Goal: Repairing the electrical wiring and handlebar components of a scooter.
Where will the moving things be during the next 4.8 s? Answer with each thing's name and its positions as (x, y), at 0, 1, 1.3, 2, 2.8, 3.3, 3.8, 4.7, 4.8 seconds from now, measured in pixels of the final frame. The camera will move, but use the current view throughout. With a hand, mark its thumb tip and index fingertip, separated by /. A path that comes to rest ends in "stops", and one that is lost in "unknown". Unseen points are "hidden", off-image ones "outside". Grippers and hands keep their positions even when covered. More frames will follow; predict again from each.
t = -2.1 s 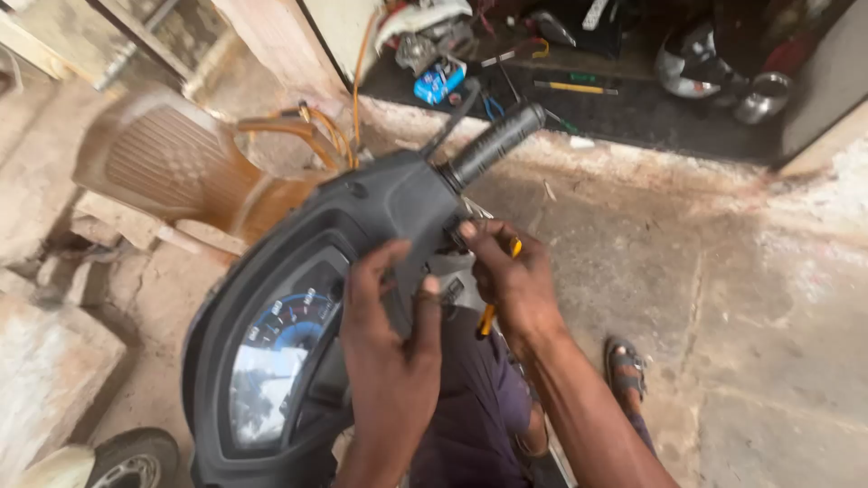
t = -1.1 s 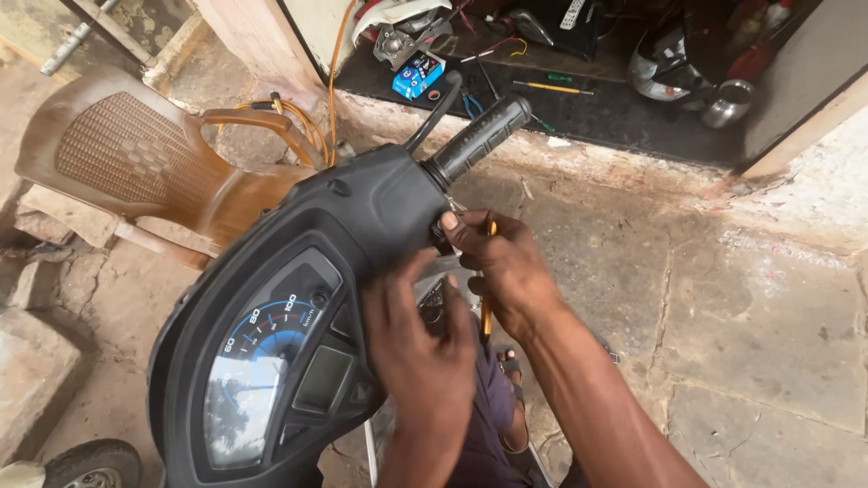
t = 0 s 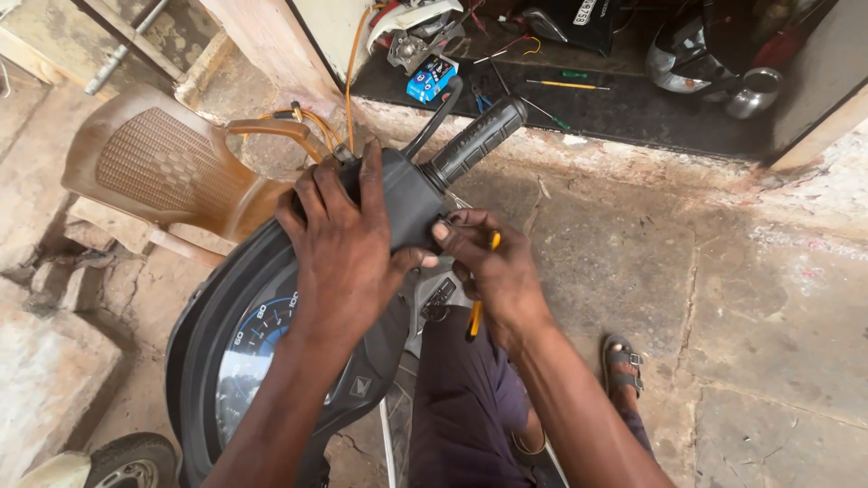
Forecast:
yellow utility knife: (483, 287) (540, 292) (588, 358) (555, 367) (474, 281) (469, 288) (460, 251) (444, 249) (444, 249)
black switch with yellow and brown wires: (445, 228) (480, 271) (496, 304) (474, 345) (441, 381) (448, 337) (454, 322) (455, 327) (457, 329)
left hand: (429, 257)/(365, 147) (429, 250)/(455, 237) (469, 271)/(486, 269) (446, 313)/(469, 309) (392, 319)/(451, 328) (416, 274)/(438, 252) (428, 256)/(445, 245) (432, 256)/(449, 258) (431, 257)/(447, 261)
right hand: (438, 232)/(449, 225) (473, 295)/(488, 269) (529, 327)/(561, 298) (555, 336)/(551, 314) (462, 274)/(466, 293) (453, 257)/(440, 275) (451, 248)/(445, 236) (449, 254)/(441, 241) (445, 255)/(440, 243)

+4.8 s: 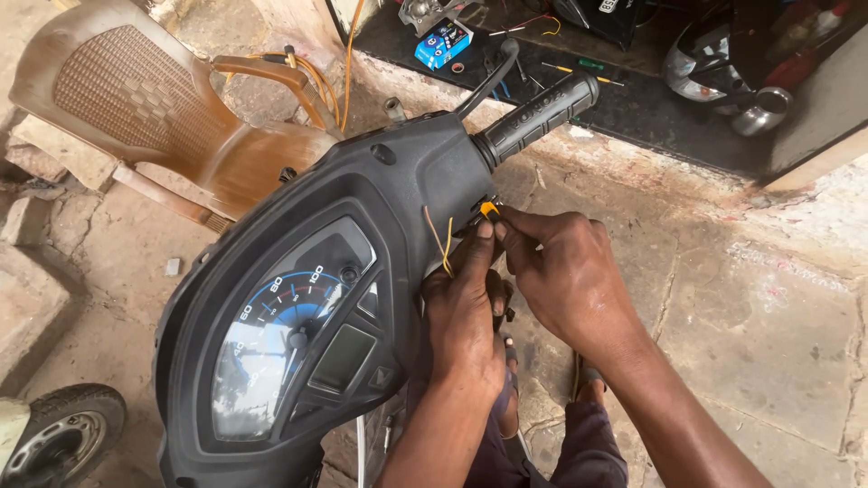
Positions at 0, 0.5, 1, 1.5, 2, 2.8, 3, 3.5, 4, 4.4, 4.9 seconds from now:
yellow utility knife: (502, 221) (497, 220) (507, 212) (498, 225) (486, 217) (501, 235) (498, 231) (486, 216) (485, 211) (484, 210) (501, 219)
left hand: (487, 228)/(499, 235) (482, 229)/(504, 239) (480, 229)/(500, 235) (481, 223)/(502, 236) (473, 228)/(492, 222) (477, 220)/(504, 225) (477, 219)/(503, 228) (478, 218)/(498, 223) (474, 216)/(496, 222) (475, 217)/(495, 228) (489, 217)/(501, 235)
right hand: (504, 228)/(496, 214) (499, 226)/(487, 219) (512, 222)/(504, 203) (499, 234)/(494, 202) (502, 242)/(493, 210) (496, 242)/(496, 219) (494, 246)/(497, 220) (496, 240)/(493, 215) (497, 240)/(497, 217) (495, 237)/(495, 214) (503, 235)/(508, 206)

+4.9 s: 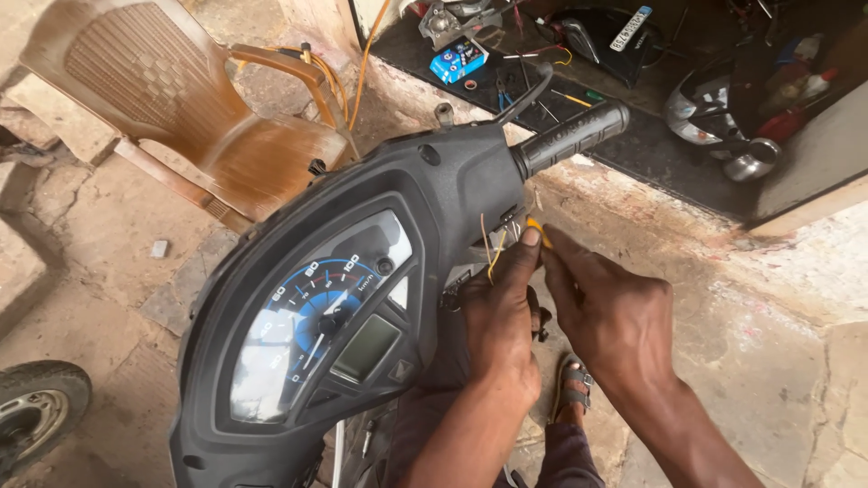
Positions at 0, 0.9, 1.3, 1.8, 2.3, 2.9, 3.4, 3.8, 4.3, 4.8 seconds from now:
yellow utility knife: (545, 241) (536, 233) (531, 232) (532, 229) (528, 233) (525, 232) (524, 237) (539, 269) (530, 241) (518, 232)
left hand: (534, 239)/(540, 257) (527, 235)/(540, 255) (517, 235)/(547, 229) (520, 235)/(543, 225) (514, 236)/(539, 231) (515, 236)/(539, 236) (509, 242)/(531, 250) (521, 243)/(540, 241) (511, 244)/(534, 251) (511, 239)/(527, 271)
right hand: (547, 257)/(553, 230) (542, 246)/(538, 234) (533, 244)/(516, 249) (538, 240)/(529, 254) (535, 246)/(522, 240) (533, 243)/(523, 249) (528, 244)/(511, 258) (536, 250)/(513, 261) (537, 256)/(533, 229) (534, 256)/(528, 234)

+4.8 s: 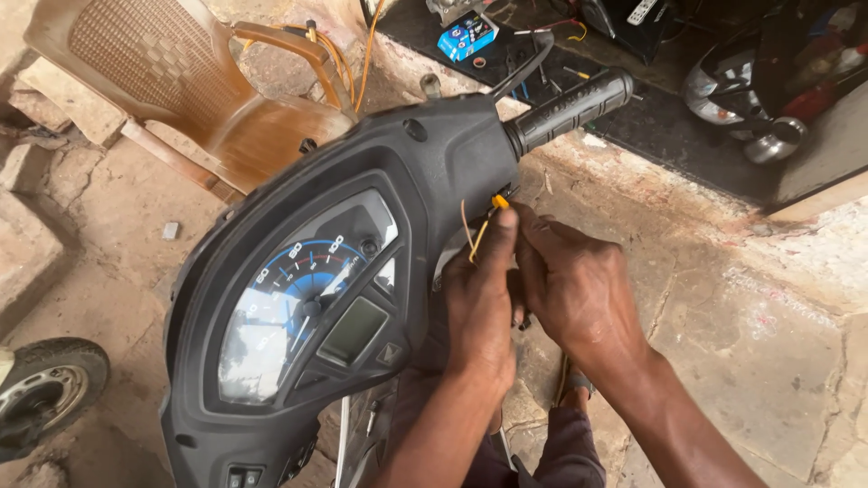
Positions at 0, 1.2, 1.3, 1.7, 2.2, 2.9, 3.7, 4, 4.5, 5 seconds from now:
yellow utility knife: (509, 210) (527, 217) (515, 215) (516, 220) (539, 240) (520, 212) (521, 209) (526, 223) (522, 230) (514, 218)
black switch with yellow and brown wires: (523, 320) (527, 325) (522, 320) (516, 317) (514, 318) (514, 310) (508, 309) (515, 318) stops
left hand: (500, 217)/(518, 251) (511, 224)/(535, 239) (510, 222)/(535, 235) (508, 221)/(529, 221) (522, 226)/(540, 228) (506, 214)/(526, 220) (506, 212)/(520, 230) (512, 227)/(524, 235) (501, 222)/(519, 237) (500, 224)/(517, 245)
right hand: (525, 235)/(519, 212) (533, 225)/(517, 221) (530, 231)/(512, 246) (526, 233)/(507, 230) (537, 243)/(543, 212) (528, 234)/(534, 203) (531, 222)/(533, 206) (528, 241)/(533, 216) (525, 242)/(522, 206) (525, 236)/(524, 205)

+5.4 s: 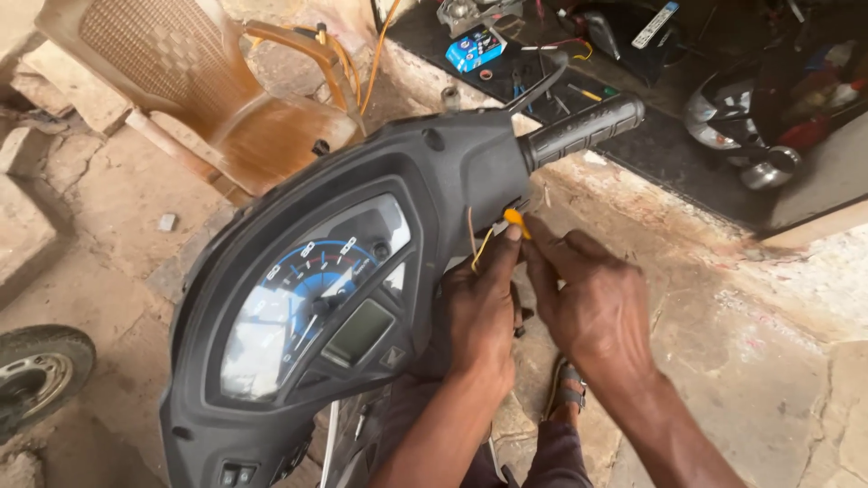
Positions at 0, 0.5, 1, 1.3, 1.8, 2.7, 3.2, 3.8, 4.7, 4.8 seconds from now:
yellow utility knife: (523, 230) (530, 228) (522, 235) (529, 219) (534, 232) (525, 227) (537, 230) (551, 248) stops
left hand: (514, 237)/(521, 259) (521, 228)/(531, 246) (525, 249)/(530, 280) (529, 227)/(538, 247) (529, 242)/(537, 242) (520, 235)/(527, 247) (529, 241)/(537, 247) (530, 231)/(538, 225) (526, 226)/(536, 221) (523, 228)/(533, 220)
right hand: (531, 248)/(534, 216) (538, 244)/(540, 216) (539, 259)/(537, 230) (547, 242)/(544, 218) (539, 255)/(536, 220) (538, 243)/(524, 219) (544, 251)/(543, 224) (556, 230)/(533, 218) stops

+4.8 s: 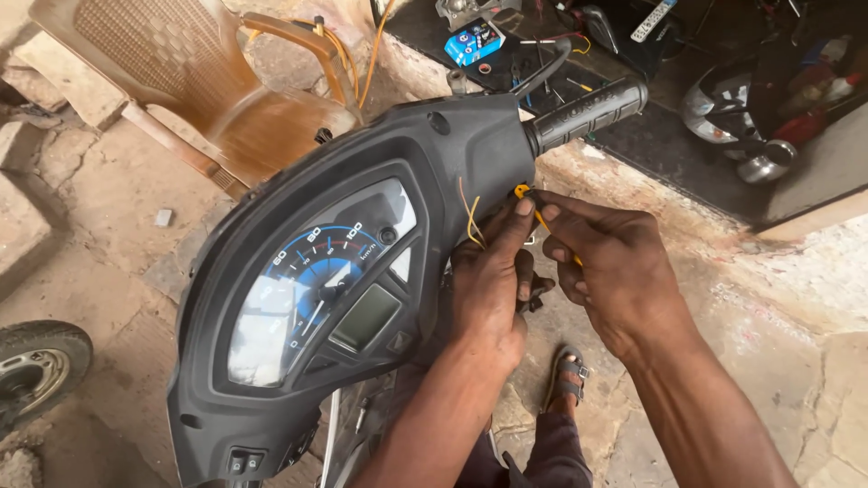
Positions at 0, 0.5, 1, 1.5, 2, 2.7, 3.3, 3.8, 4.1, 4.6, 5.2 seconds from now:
yellow utility knife: (551, 228) (532, 204) (544, 235) (540, 236) (535, 228) (555, 221) (532, 197) (526, 200) (528, 194) (534, 212) (553, 205)
black switch with yellow and brown wires: (533, 301) (534, 302) (526, 303) (527, 304) (523, 302) (520, 301) (520, 299) (522, 299) (526, 293) (520, 300) (510, 305)
left hand: (524, 210)/(533, 203) (522, 210)/(535, 208) (531, 208)/(539, 207) (525, 209)/(537, 218) (521, 202)/(537, 206) (533, 208)/(542, 225) (527, 208)/(538, 219) (524, 204)/(542, 227) (523, 201)/(531, 223) (526, 208)/(535, 220) (518, 238)/(530, 252)
right hand: (552, 213)/(529, 205) (540, 215)/(524, 198) (548, 220)/(526, 203) (557, 224)/(528, 202) (555, 229)/(527, 202) (551, 223)/(551, 189) (553, 224)/(544, 192) (538, 228)/(541, 204) (544, 218)/(543, 199) (545, 205)/(529, 195) (548, 208)/(540, 183)

